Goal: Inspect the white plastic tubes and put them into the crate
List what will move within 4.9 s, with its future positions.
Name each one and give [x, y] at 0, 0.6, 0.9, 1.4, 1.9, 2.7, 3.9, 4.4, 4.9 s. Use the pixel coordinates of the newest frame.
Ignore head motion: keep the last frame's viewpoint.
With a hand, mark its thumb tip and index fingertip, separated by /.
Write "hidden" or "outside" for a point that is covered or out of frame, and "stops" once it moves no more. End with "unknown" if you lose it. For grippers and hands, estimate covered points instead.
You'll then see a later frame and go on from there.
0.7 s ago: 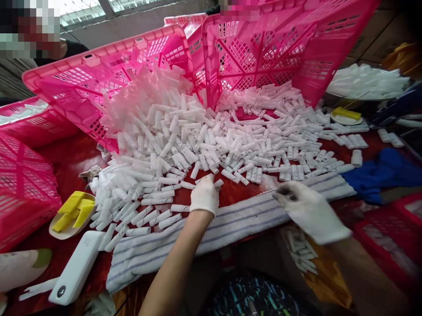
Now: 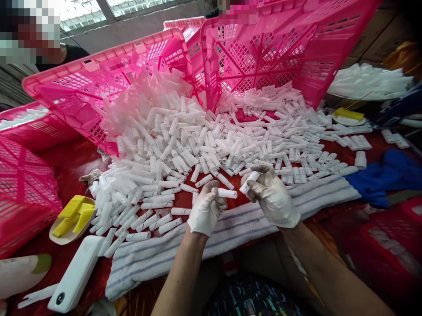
white plastic tube: [226, 193] [232, 200] [234, 197] [241, 201] hidden hidden hidden hidden hidden
white plastic tube: [204, 181] [204, 181] [204, 181] [204, 181] [208, 177] [241, 192] [287, 219] hidden hidden
white plastic tube: [217, 201] [217, 201] [217, 201] [217, 201] [217, 201] [217, 201] [217, 201] [225, 194] [227, 202]
white plastic tube sleeve: hidden hidden hidden hidden hidden hidden hidden [276, 169] [266, 177]
left hand: [219, 186]/[217, 183] [234, 195]/[227, 196] [235, 198]/[232, 196] [244, 202]/[241, 200] [205, 181]/[205, 171] [240, 196]/[237, 200] [239, 206]/[243, 200] [224, 196]/[225, 193] [218, 200]/[215, 193]
right hand: [247, 179]/[255, 170] [249, 185]/[254, 181] [244, 186]/[244, 184] [249, 197]/[248, 196] unknown

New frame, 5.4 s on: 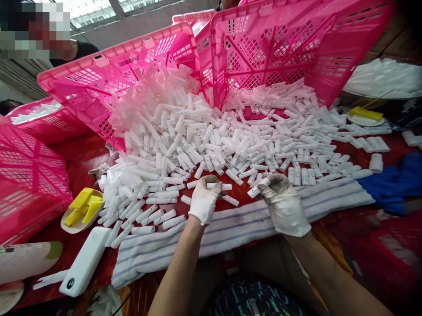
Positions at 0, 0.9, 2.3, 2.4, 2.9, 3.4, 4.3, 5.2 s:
white plastic tube: [223, 187] [238, 196] hidden hidden hidden hidden hidden hidden
white plastic tube: [187, 200] [187, 200] [216, 201] [212, 203] [226, 205] [238, 204] hidden hidden
white plastic tube: [193, 184] [193, 184] [193, 184] [193, 184] [193, 184] [193, 184] [215, 196] [236, 205]
left hand: [221, 181]/[216, 178] [238, 200]/[237, 212] [216, 198]/[213, 197] [219, 202]/[213, 199] [233, 205]/[228, 200] [239, 207]/[232, 199] [219, 197]/[217, 191] [239, 206]/[232, 198]
right hand: [255, 178]/[253, 168] [246, 182]/[247, 184] [249, 201]/[250, 193] [230, 197]/[229, 188] [242, 195]/[245, 193] [251, 194]/[253, 192] unknown

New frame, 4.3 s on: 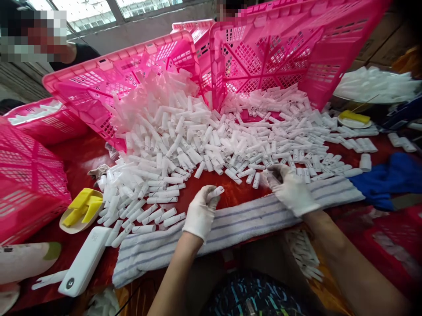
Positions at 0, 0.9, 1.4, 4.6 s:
white plastic tube: [215, 192] [235, 197] [241, 196] hidden
left hand: [218, 195]/[216, 190] [237, 202]/[230, 195] [244, 202]/[238, 196] [211, 220]/[207, 202]

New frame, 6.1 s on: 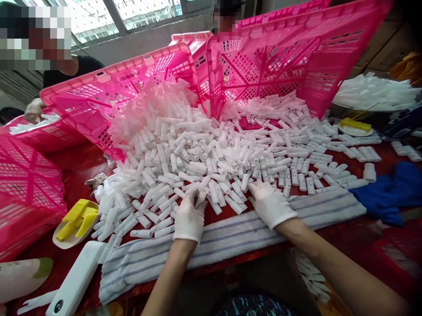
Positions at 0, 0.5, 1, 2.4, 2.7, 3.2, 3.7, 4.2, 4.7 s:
white plastic tube: [200, 197] [178, 188] [241, 205] hidden hidden hidden hidden hidden hidden
white plastic tube: hidden hidden hidden [220, 197] [238, 208] [243, 207] [260, 216] hidden hidden
left hand: [203, 201]/[199, 190] [182, 190]/[173, 182] [242, 214]/[238, 210] [228, 196]/[217, 190] [250, 208]/[233, 204] [246, 212]/[243, 205] [262, 220]/[264, 220] [238, 197]/[239, 194] [247, 208]/[246, 206]
right hand: [253, 195]/[248, 190] [255, 185]/[262, 181] [253, 190]/[254, 191] unknown

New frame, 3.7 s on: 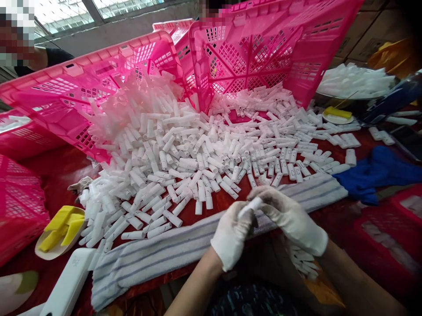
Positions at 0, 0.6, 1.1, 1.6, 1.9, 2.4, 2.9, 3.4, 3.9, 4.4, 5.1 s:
white plastic tube: hidden hidden hidden hidden hidden hidden [207, 186] [231, 198] [236, 201] hidden hidden
left hand: [251, 211]/[254, 211] [229, 191]/[230, 187] [237, 201]/[236, 199] [243, 204]/[238, 199] [241, 207]/[236, 197] [211, 209]/[218, 205] [216, 188]/[208, 179] [231, 198]/[228, 197] [229, 196]/[237, 215] [232, 192]/[239, 188] [245, 199]/[246, 195]
right hand: [264, 204]/[258, 203] [271, 174]/[275, 170] [251, 191]/[250, 191] [252, 190]/[253, 189] [245, 189]/[245, 193] [287, 194]/[285, 193] [257, 177]/[256, 172] [245, 181]/[253, 178] [243, 190]/[241, 190] unknown

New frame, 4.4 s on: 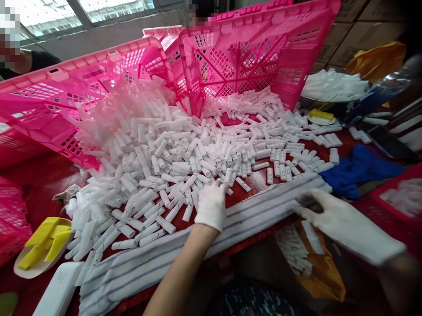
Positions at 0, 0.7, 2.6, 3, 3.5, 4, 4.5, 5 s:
white plastic tube: hidden [218, 190] [221, 189] [239, 197] [236, 200] [303, 227] hidden hidden
white plastic tube: hidden hidden hidden [204, 199] [204, 199] [203, 195] [225, 196] [230, 194]
left hand: [225, 194]/[231, 189] [236, 200]/[238, 196] [220, 195]/[217, 189] [240, 202]/[241, 202] [238, 203]/[240, 210] [213, 200]/[206, 192] [228, 197]/[227, 194] [233, 200]/[236, 208]

